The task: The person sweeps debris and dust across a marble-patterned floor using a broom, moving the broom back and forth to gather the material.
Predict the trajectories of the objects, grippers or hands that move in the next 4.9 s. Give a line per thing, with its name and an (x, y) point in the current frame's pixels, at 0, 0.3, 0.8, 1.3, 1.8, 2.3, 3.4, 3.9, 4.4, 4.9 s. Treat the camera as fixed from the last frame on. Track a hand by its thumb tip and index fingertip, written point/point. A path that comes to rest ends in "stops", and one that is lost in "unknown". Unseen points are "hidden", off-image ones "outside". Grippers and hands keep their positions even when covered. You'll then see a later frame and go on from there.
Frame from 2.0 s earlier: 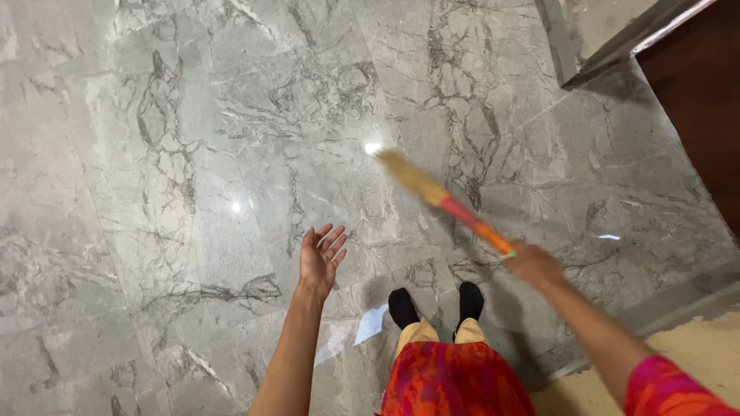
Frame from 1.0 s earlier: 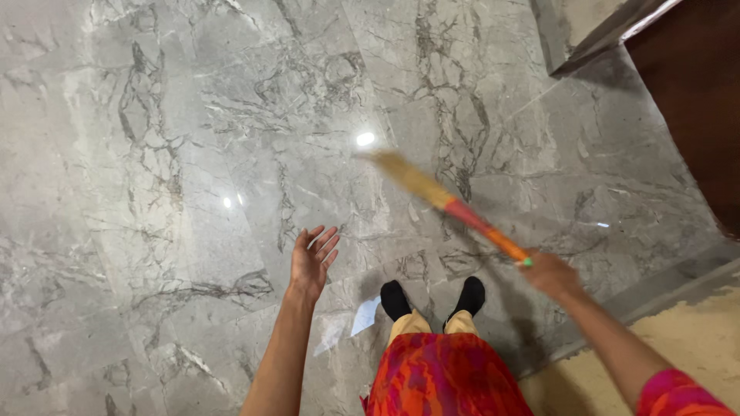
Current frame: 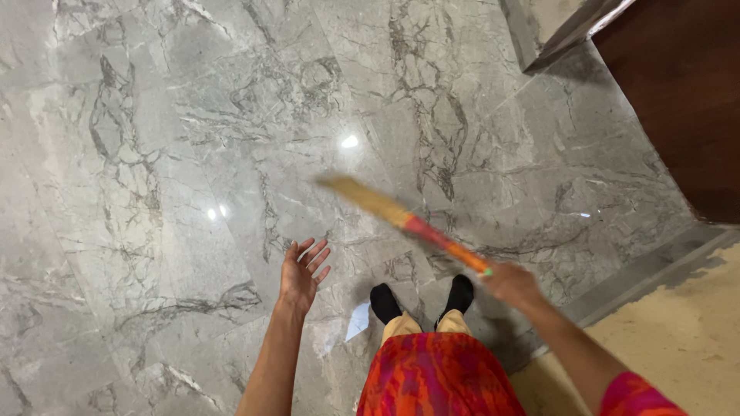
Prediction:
straw broom with red, orange and green handle: (425, 231) (526, 186) (344, 254) (499, 164) (317, 228) (375, 136) (298, 119) (305, 23) (328, 36) (279, 4)
left hand: (294, 245)/(314, 239) (291, 245)/(312, 241) (305, 248)/(324, 244) (284, 237)/(305, 233) (289, 243)/(309, 239) (268, 250)/(289, 245) (222, 153)/(258, 155) (206, 100)/(240, 110) (214, 61)/(247, 72) (198, 63)/(232, 74)
right hand: (482, 275)/(488, 262) (537, 234)/(544, 245) (397, 280)/(400, 269) (503, 203)/(510, 213) (377, 255)/(371, 236) (397, 183)/(401, 192) (359, 153)/(361, 134) (334, 120)/(351, 114) (354, 90)/(370, 92) (340, 79)/(355, 64)

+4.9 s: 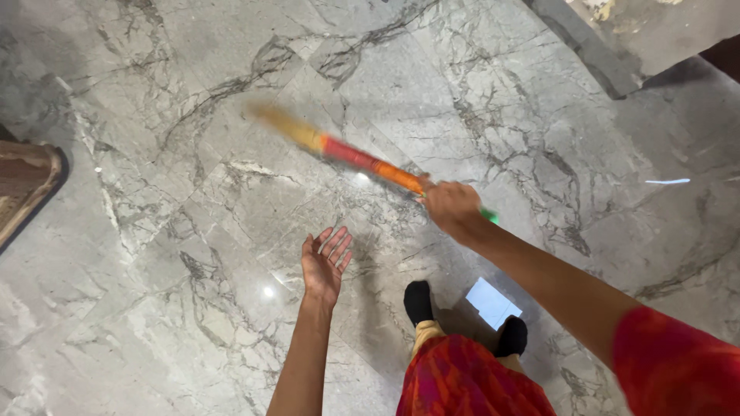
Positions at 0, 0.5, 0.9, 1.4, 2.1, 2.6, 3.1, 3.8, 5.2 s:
straw broom with red, orange and green handle: (349, 155) (491, 142) (381, 148) (514, 161) (413, 205) (607, 188) (387, 194) (447, 149) (388, 129)
left hand: (309, 236)/(332, 228) (310, 259)/(332, 252) (311, 254)/(333, 249) (307, 261)/(329, 256) (309, 248)/(330, 242) (308, 242)/(328, 240) (311, 228)/(334, 226) (342, 221)/(360, 222) (276, 175)/(303, 177)
right hand: (424, 194)/(429, 173) (473, 172)/(469, 184) (429, 207)/(444, 195) (525, 201)/(525, 216) (468, 248)/(478, 243) (569, 212)/(554, 229) (433, 235)/(448, 229) (459, 219)/(465, 234) (438, 180)/(451, 185)

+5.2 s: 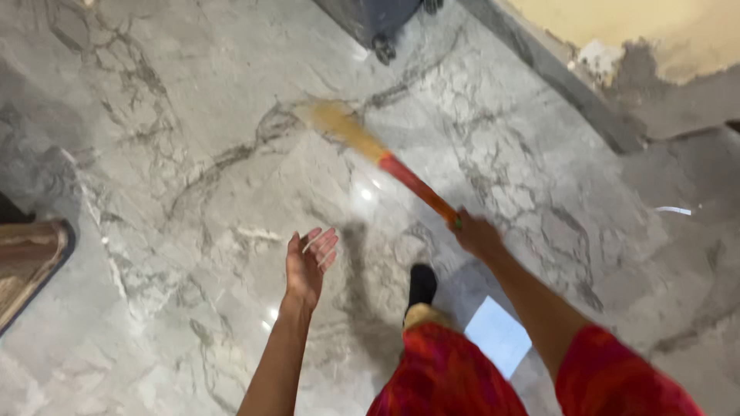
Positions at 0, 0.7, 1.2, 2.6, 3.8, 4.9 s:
straw broom with red, orange and green handle: (401, 172) (453, 109) (423, 138) (446, 181) (580, 221) (558, 248)
left hand: (294, 236)/(320, 231) (303, 175)/(328, 179) (323, 149)/(346, 161) (397, 154)/(411, 170) (394, 162)/(410, 176) (412, 171)/(422, 185)
right hand: (454, 223)/(467, 227) (474, 169)/(490, 169) (457, 209)/(476, 202) (452, 254)/(466, 256) (564, 289)/(563, 301) (549, 352)/(558, 344)

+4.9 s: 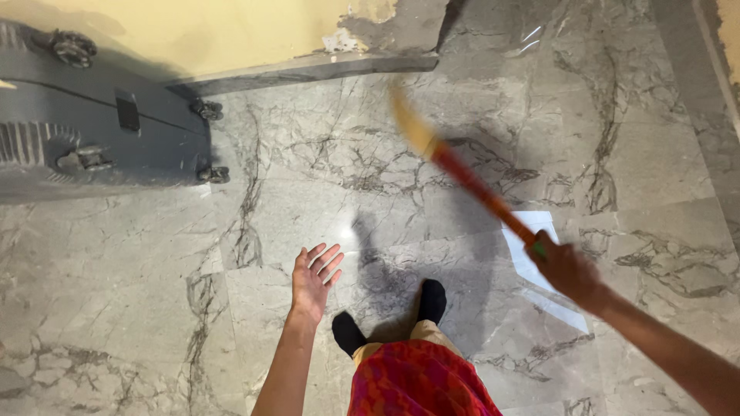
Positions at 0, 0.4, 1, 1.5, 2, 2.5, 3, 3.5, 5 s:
straw broom with red, orange and green handle: (461, 173) (478, 197) (479, 242) (518, 159) (537, 234) (558, 246) (600, 150) (518, 269) (570, 128)
left hand: (302, 249)/(325, 244) (297, 231)/(320, 227) (338, 212)/(358, 212) (401, 172)/(418, 178) (401, 185)/(415, 192) (437, 186)/(448, 193) (424, 142)/(434, 150) (449, 151)/(461, 162) (447, 152)/(459, 162)
right hand: (532, 249)/(533, 236) (531, 235)/(547, 230) (545, 272)/(558, 262) (553, 235)/(575, 237) (565, 306)/(582, 316) (530, 240)/(526, 250) (578, 225)/(560, 229) (482, 240)/(479, 240) (537, 192)/(539, 198)

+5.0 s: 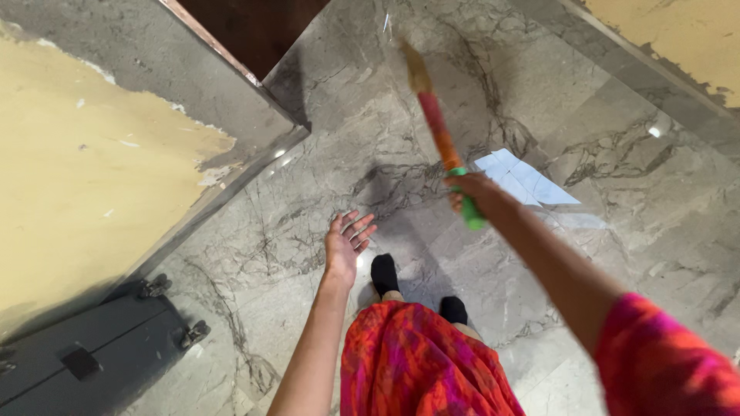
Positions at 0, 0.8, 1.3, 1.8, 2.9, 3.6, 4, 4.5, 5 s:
straw broom with red, orange and green handle: (434, 116) (414, 187) (501, 170) (382, 151) (451, 124) (483, 179) (541, 112) (512, 146) (553, 83)
left hand: (339, 216)/(358, 212) (319, 219)/(339, 217) (293, 227)/(329, 222) (287, 233)/(333, 229) (312, 214)/(356, 216) (303, 194)/(351, 197) (278, 177)/(327, 178) (297, 169)/(340, 170) (368, 151)/(395, 150)
right hand: (446, 182)/(452, 184) (413, 242)/(414, 245) (448, 238)/(459, 236) (407, 196)/(402, 215) (472, 219)/(478, 217) (463, 246)/(473, 252) (510, 204)/(529, 199) (486, 208)/(493, 210) (554, 174)/(565, 173)

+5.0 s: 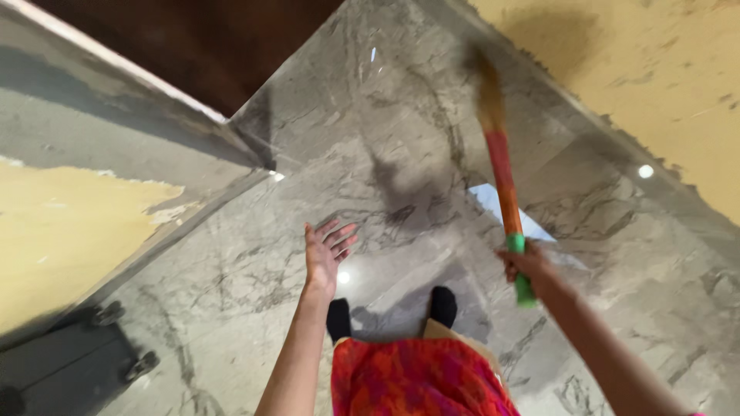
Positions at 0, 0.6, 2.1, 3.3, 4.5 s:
straw broom with red, orange and green handle: (501, 162) (449, 149) (436, 261) (324, 227) (308, 176)
left hand: (306, 225)/(338, 221) (313, 222)/(343, 217) (275, 257)/(309, 242) (237, 305)/(269, 285) (218, 347)/(248, 325)
right hand: (497, 251)/(508, 251) (464, 221)/(467, 222) (414, 272)/(416, 281) (346, 248)/(350, 261) (372, 244)/(388, 234)

